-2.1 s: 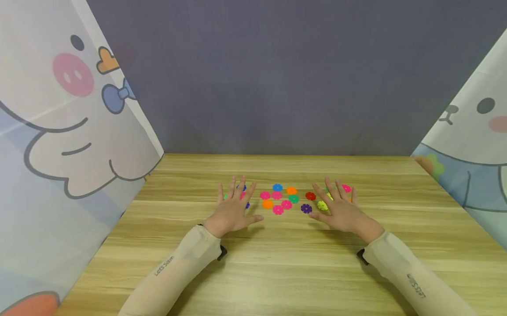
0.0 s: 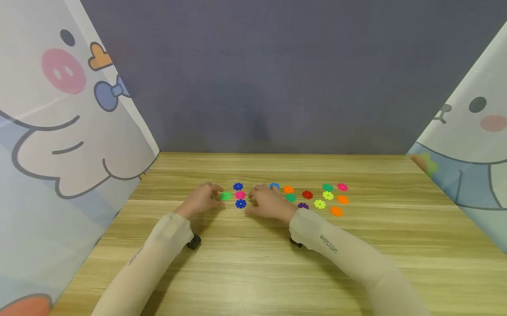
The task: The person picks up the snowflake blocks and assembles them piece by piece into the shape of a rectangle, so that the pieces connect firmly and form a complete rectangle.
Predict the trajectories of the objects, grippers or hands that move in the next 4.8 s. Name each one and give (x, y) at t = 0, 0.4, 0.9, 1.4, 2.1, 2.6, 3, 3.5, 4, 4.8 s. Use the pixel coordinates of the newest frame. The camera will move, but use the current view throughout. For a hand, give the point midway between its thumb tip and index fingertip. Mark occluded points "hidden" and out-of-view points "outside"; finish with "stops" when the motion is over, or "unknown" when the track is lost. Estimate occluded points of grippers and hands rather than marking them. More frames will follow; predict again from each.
light green snowflake block: (227, 196) (227, 196) (227, 196) (227, 200) (226, 202) (233, 206) (240, 207) (250, 203) (259, 207) (261, 207)
dark blue snowflake block: (241, 204) (241, 203) (240, 202) (240, 205) (245, 207) (254, 203) (262, 204) (269, 201) (271, 203) (270, 206)
left hand: (221, 200) (224, 197) (224, 200) (222, 204) (222, 204) (229, 206) (236, 206) (245, 204) (254, 206) (256, 206)
right hand: (244, 209) (240, 211) (240, 209) (240, 211) (245, 209) (255, 205) (264, 206) (272, 205) stops

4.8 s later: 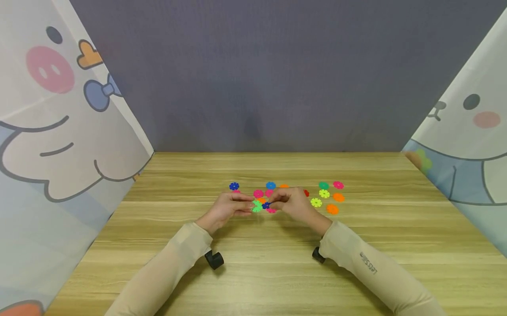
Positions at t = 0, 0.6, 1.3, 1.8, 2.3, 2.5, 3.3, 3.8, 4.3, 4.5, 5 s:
light green snowflake block: (257, 206) (257, 206) (258, 207) (260, 208) (260, 206) (260, 205) (259, 203) (252, 208) (239, 211) (235, 212) (222, 215)
dark blue snowflake block: (266, 205) (265, 206) (265, 205) (267, 207) (267, 204) (267, 204) (265, 201) (258, 205) (247, 207) (242, 208) (230, 211)
left hand: (252, 205) (252, 205) (252, 206) (255, 208) (254, 206) (255, 205) (254, 203) (249, 208) (236, 211) (231, 212) (217, 215)
right hand: (268, 208) (266, 209) (266, 208) (269, 209) (268, 207) (268, 205) (267, 204) (259, 207) (251, 207) (246, 206) (239, 200)

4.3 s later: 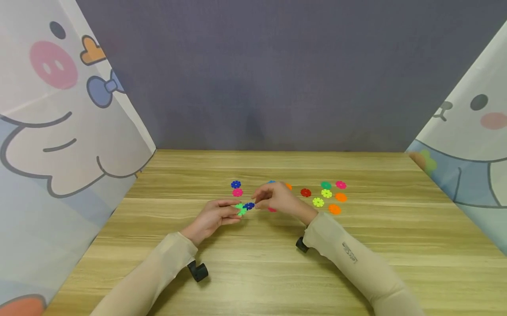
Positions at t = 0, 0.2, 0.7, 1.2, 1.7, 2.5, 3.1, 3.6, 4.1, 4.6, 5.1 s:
light green snowflake block: (241, 210) (236, 211) (224, 213) (219, 212) (219, 212) (221, 210) (225, 206) (232, 205) (240, 207) (249, 212) (253, 213)
dark blue snowflake block: (249, 206) (244, 206) (232, 210) (227, 208) (228, 208) (228, 205) (233, 201) (240, 202) (248, 204) (257, 211) (262, 211)
pink snowflake block: (238, 192) (238, 192) (238, 192) (238, 192) (237, 192) (239, 192) (244, 199) (252, 201) (263, 203) (267, 210) (271, 211)
left hand: (237, 210) (233, 211) (218, 213) (215, 213) (216, 213) (216, 210) (220, 205) (226, 206) (236, 209) (246, 213) (250, 213)
right hand: (253, 206) (248, 205) (241, 199) (236, 197) (235, 196) (238, 197) (242, 199) (251, 201) (263, 204) (269, 210) (272, 211)

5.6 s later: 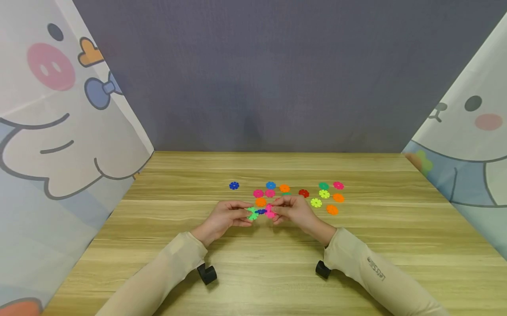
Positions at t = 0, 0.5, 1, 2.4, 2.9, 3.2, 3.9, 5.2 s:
light green snowflake block: (253, 213) (253, 215) (248, 220) (234, 226) (230, 226) stops
dark blue snowflake block: (261, 212) (261, 213) (256, 215) (240, 216) (236, 216) stops
pink snowflake block: (270, 212) (269, 213) (265, 213) (244, 210) (240, 210) stops
left hand: (250, 214) (250, 215) (249, 219) (238, 215) (233, 215) stops
right hand: (271, 212) (269, 213) (264, 212) (247, 198) (242, 191) (239, 190) (234, 187) (236, 194)

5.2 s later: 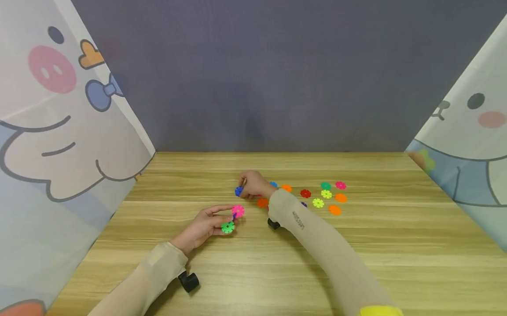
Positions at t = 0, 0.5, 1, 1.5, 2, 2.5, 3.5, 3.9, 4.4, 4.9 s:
light green snowflake block: (228, 227) (231, 225) (233, 225) (237, 226) (240, 226) (244, 226) (245, 225) (244, 224) (238, 224) (233, 223)
dark blue snowflake block: (234, 217) (237, 216) (239, 216) (245, 218) (248, 218) (251, 217) (253, 217) (251, 216) (246, 215) (241, 214)
pink snowflake block: (238, 212) (241, 210) (244, 210) (249, 211) (254, 213) (257, 212) (259, 211) (257, 211) (251, 210) (246, 209)
dark blue snowflake block: (239, 191) (247, 199) (257, 201) (260, 204) (262, 207) (264, 206) (264, 204) (264, 205) (257, 204) (252, 201)
left hand: (231, 216) (234, 214) (237, 215) (243, 216) (247, 215) (251, 215) (252, 213) (250, 214) (243, 213) (238, 212)
right hand: (238, 195) (247, 200) (257, 201) (262, 204) (265, 207) (266, 207) (265, 206) (267, 203) (266, 200) (263, 198)

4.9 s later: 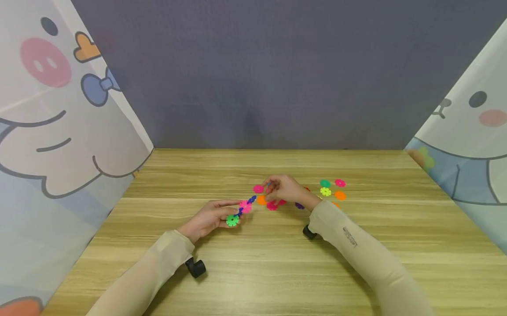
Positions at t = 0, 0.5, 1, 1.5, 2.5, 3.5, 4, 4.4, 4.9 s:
dark blue snowflake block: (251, 199) (249, 198) (248, 198) (248, 198) (252, 196) (260, 202) (261, 203) (261, 205) (258, 207)
orange snowflake block: (261, 200) (261, 200) (261, 201) (261, 200) (267, 201) (273, 198) (272, 200) (270, 201) (266, 204)
left hand: (237, 210) (235, 209) (235, 209) (235, 209) (237, 206) (245, 210) stops
right hand: (263, 196) (261, 198) (260, 204) (261, 204) (266, 200) (274, 197) (272, 199) (271, 201) (267, 203)

